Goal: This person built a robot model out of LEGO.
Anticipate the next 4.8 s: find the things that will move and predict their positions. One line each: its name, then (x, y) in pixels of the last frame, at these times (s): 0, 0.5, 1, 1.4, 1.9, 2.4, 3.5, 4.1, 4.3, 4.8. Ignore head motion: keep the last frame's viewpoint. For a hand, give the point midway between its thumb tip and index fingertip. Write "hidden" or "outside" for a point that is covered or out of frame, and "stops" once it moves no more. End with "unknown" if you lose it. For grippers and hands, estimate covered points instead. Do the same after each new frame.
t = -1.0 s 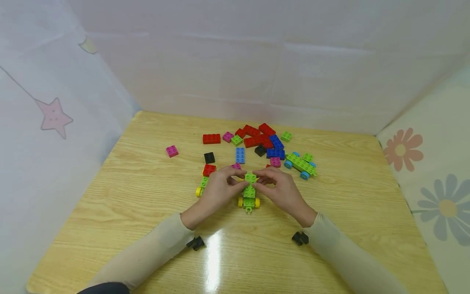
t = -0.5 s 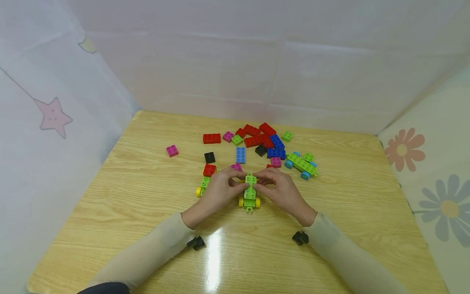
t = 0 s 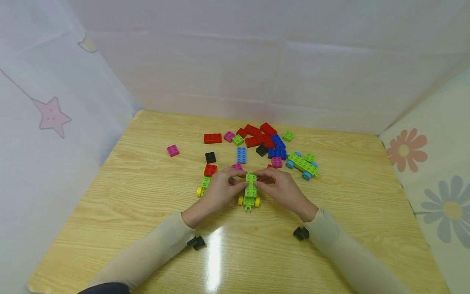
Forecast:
right hand: (247, 179) (247, 178) (247, 179) (247, 180) (248, 180) (248, 180) (251, 179) (251, 179) (253, 170) (257, 146)

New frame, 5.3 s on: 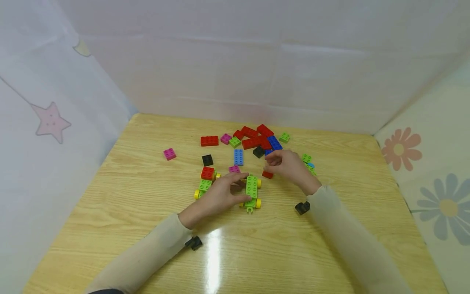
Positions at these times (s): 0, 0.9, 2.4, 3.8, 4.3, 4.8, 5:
small red square brick: (268, 173) (268, 171) (266, 171) (252, 178) stops
right hand: (258, 164) (262, 172) (261, 172) (248, 179) stops

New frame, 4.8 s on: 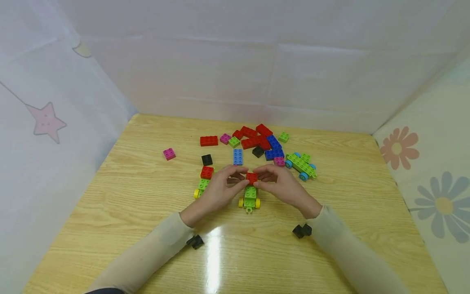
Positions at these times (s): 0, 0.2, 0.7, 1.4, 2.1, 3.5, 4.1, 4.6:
left hand: (243, 176) (243, 177) (243, 178) (243, 179) (243, 179) (241, 175) (239, 173) (236, 168)
right hand: (248, 178) (247, 178) (247, 179) (246, 180) (246, 180) (244, 177) (246, 175) (248, 165)

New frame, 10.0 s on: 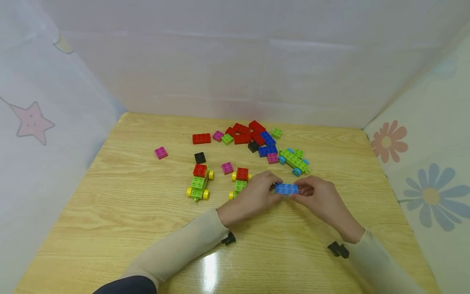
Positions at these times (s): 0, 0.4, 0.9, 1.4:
light blue long brick: (286, 189) (287, 181) (273, 174) (268, 170)
left hand: (277, 189) (278, 182) (265, 174) (260, 170)
right hand: (287, 191) (286, 182) (278, 161) (259, 138)

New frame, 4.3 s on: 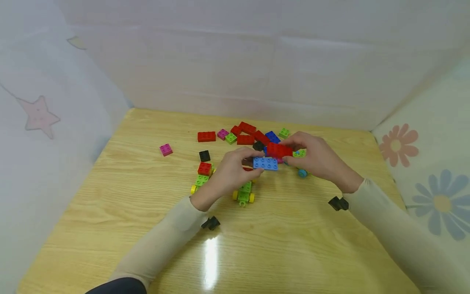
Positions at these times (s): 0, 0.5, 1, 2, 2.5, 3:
long red brick: (280, 150) (281, 163) (283, 166) (285, 170) (285, 170) (288, 167)
right hand: (275, 153) (277, 165) (278, 167) (281, 172) (280, 173) (276, 168)

